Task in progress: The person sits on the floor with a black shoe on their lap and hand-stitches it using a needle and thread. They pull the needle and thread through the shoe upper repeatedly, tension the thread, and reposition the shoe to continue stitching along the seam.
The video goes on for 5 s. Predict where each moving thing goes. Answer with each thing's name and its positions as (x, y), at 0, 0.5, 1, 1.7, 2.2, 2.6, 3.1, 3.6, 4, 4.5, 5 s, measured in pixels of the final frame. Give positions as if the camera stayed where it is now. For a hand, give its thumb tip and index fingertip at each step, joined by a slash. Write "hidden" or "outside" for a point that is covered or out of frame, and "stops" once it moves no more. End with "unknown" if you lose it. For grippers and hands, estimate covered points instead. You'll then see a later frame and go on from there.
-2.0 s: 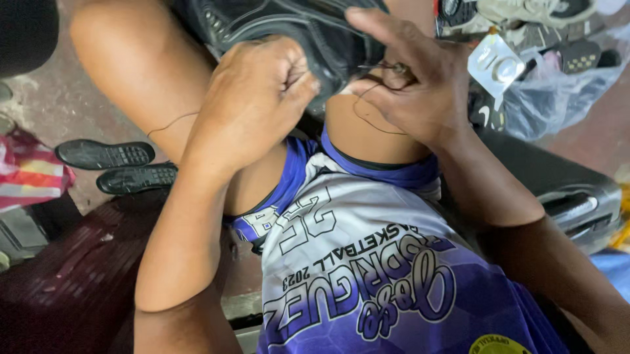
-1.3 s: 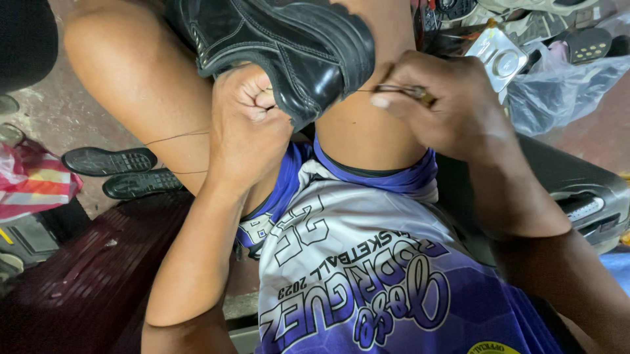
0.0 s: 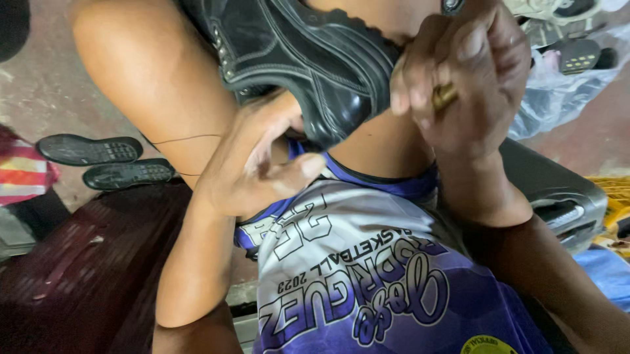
black leather shoe: (300, 59) (288, 80) (276, 66) (276, 65) (283, 55) (279, 51) (290, 59) (286, 54) (310, 3) (274, 38) (258, 58)
stitching awl with wooden handle: (443, 94) (479, 72) (385, 131) (372, 133) (375, 118) (378, 104) (382, 87) (386, 66) (402, 26) hidden hidden
black thread: (197, 137) (398, 61) (369, 70) (369, 70) (369, 70) (369, 70) (155, 162) (184, 167) (151, 170) (200, 138) (196, 145)
left hand: (331, 150)/(335, 109) (260, 104)/(281, 98) (274, 99)/(275, 101) (288, 106)/(272, 105) (315, 108)/(294, 103) (315, 105)/(301, 95) (238, 148)/(230, 141) (241, 171)/(231, 161) (196, 130)/(211, 123) (273, 72)/(271, 73) (281, 101)/(280, 93)
right hand: (469, 37)/(447, 62) (531, 23)/(483, 43) (365, 111)/(346, 95) (359, 118)/(337, 102) (347, 125)/(337, 95) (334, 121)/(348, 105) (354, 87)/(368, 77) (362, 67)/(375, 67) (391, 28)/(401, 39) (357, 73)/(348, 57) (330, 103)/(325, 89)

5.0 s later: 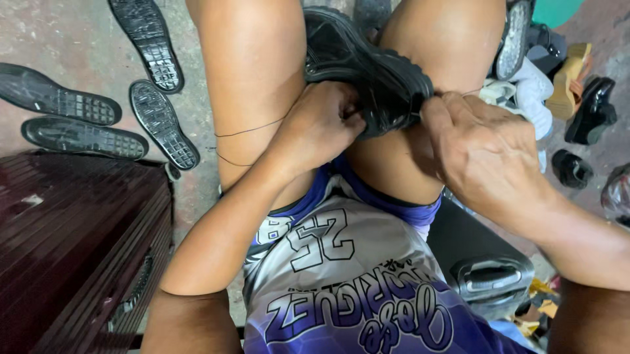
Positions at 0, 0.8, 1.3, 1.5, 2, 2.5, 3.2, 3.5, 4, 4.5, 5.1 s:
black leather shoe: (362, 74) (373, 83) (378, 83) (402, 75) (390, 93) (390, 93) (390, 93) (386, 92) (377, 87) stops
stitching awl with wooden handle: hidden (527, 102) (503, 138) (471, 144) (461, 143) (456, 142) (448, 140) (444, 139) (432, 127) (478, 141) (522, 115)
black thread: (251, 129) (453, 105) (467, 109) (300, 140) (420, 139) (404, 152) (450, 126) (340, 139) (295, 127) (447, 116) (455, 116)
left hand: (359, 117)/(357, 111) (356, 120)/(354, 104) (442, 129)/(451, 120) (432, 113)/(435, 100) (417, 162)/(438, 84) (425, 169)/(427, 77) (369, 135)/(384, 92) (314, 152)/(274, 180) (223, 120)/(211, 116) (361, 112)/(347, 119) (352, 121)/(367, 111)
right hand: (430, 132)/(435, 118) (504, 117)/(557, 122) (462, 136)/(491, 132) (431, 148)/(451, 118) (432, 148)/(449, 137) (536, 128)/(549, 112) (482, 126)/(477, 107) (396, 154)/(434, 102) (385, 137)/(422, 100) (428, 162)/(470, 89) (490, 119)/(479, 128)

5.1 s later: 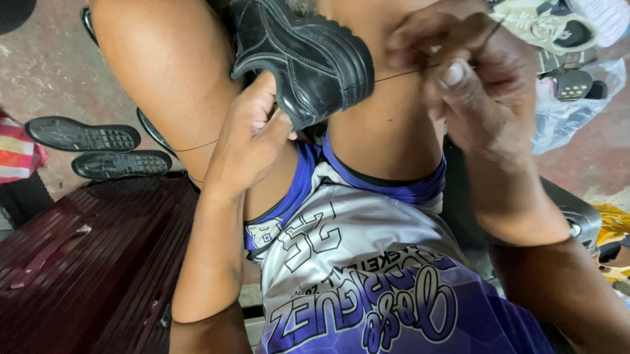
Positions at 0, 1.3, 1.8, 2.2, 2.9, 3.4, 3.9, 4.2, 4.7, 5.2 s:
black leather shoe: (300, 61) (295, 55) (272, 36) (283, 41) (275, 16) (277, 23) (269, 16) (265, 26) (263, 35) (291, 44)
stitching awl with wooden handle: (474, 57) (390, 70) outside (470, 31) (406, 112) hidden hidden hidden hidden (403, 82)
black thread: (399, 75) (216, 139) (205, 128) (404, 25) (410, 50) stops
left hand: (288, 110)/(304, 93) (328, 101)/(314, 108) (329, 91)/(313, 91) (313, 76)/(290, 107) (316, 70)/(307, 71) (326, 77)/(315, 76) (333, 72)/(310, 77) (332, 72)/(302, 85) (333, 75)/(303, 86) (150, 153)/(138, 155)
right hand: (427, 75)/(424, 87) (356, 68)/(379, 90) outside/(353, 46) outside/(444, 1) (379, 97)/(361, 75) (394, 110)/(373, 86) (379, 115)/(365, 82) (373, 97)/(359, 78) (355, 90)/(364, 77) (391, 84)/(397, 92)

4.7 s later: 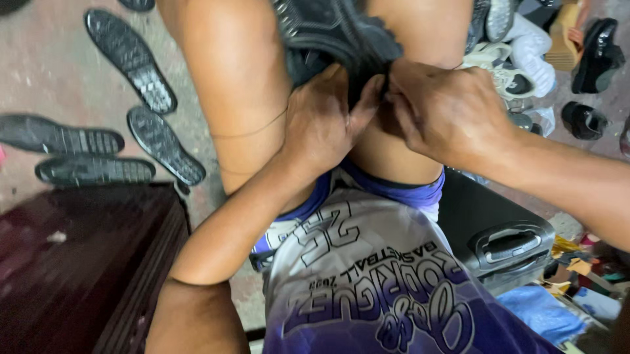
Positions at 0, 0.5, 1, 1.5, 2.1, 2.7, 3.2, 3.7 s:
black leather shoe: (335, 41) (352, 55) (356, 57) (348, 44) (349, 45) (355, 46) (351, 49) (360, 35)
stitching awl with wooden handle: hidden (433, 95) (438, 92) (406, 88) (419, 86) (432, 84) (528, 74) (491, 96)
black thread: (251, 133) (251, 133) (243, 127) (236, 123) (234, 121) (239, 119) (433, 74) (443, 80)
left hand: (381, 83)/(349, 91) (199, 139)/(187, 140) (290, 129)/(292, 133) (345, 85)/(336, 86) (338, 93)/(326, 94) (341, 97)/(332, 92) (339, 93)/(345, 68) (439, 98)/(452, 77)
right hand: (396, 98)/(406, 88) (423, 96)/(426, 104) (423, 95)/(435, 95) (416, 103)/(416, 88) (403, 112)/(423, 94) (404, 93)/(453, 87) (481, 75)/(537, 79) (456, 98)/(489, 92)

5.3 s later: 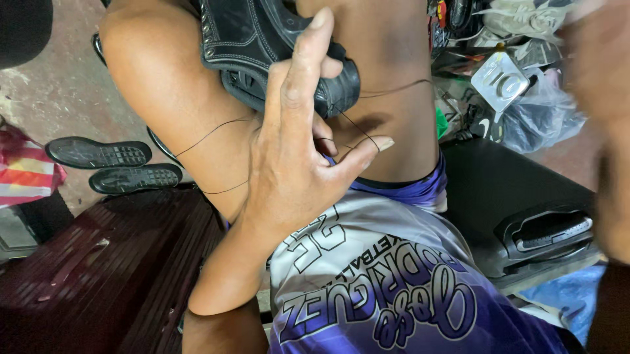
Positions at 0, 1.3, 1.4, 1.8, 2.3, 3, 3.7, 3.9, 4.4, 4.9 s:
black leather shoe: (271, 51) (271, 74) (271, 69) (288, 59) (286, 64) (223, 9) (273, 58) (277, 57) (272, 60) (250, 56)
stitching awl with wooden handle: hidden (379, 103) (378, 101) (426, 98) (466, 79) (340, 30) (391, 107) (403, 125) (366, 104) (365, 96)
black thread: (359, 128) (238, 132) (169, 154) (391, 77) (393, 95) (176, 148) (403, 60) stops
left hand: (381, 147)/(311, 28) (199, 130)/(192, 111) (266, 125)/(260, 94) (288, 112)/(280, 108) (283, 123)/(289, 114) (305, 89)/(304, 93) (294, 92)/(289, 96) (289, 97)/(290, 82) (301, 100)/(282, 110) (305, 96)/(290, 93)
right hand: (526, 33)/outside (331, 119)/(354, 72) (339, 124)/(355, 66) (378, 129)/(402, 43) (418, 102)/(420, 106) (290, 22)/(331, 47) (443, 96)/(426, 82) (384, 115)/(361, 96) (386, 120)/(359, 94) (370, 107)/(362, 86)

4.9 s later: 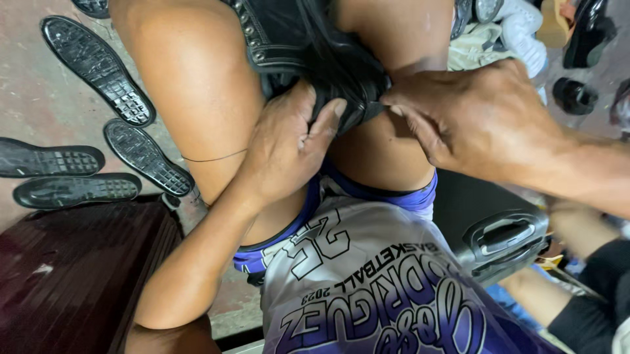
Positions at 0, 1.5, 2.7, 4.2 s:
black leather shoe: (315, 61) (330, 79) (326, 71) (328, 70)
stitching awl with wooden handle: (399, 110) (427, 103) (402, 100) (502, 77)
black thread: (217, 157) (198, 172) (216, 162) (410, 76)
left hand: (339, 106)/(321, 102) (291, 142)/(279, 136) (328, 96)/(326, 89) (313, 115)/(307, 108)
right hand: (403, 120)/(397, 101) (397, 112)/(410, 108) (403, 105)/(403, 99) (462, 78)/(512, 82)

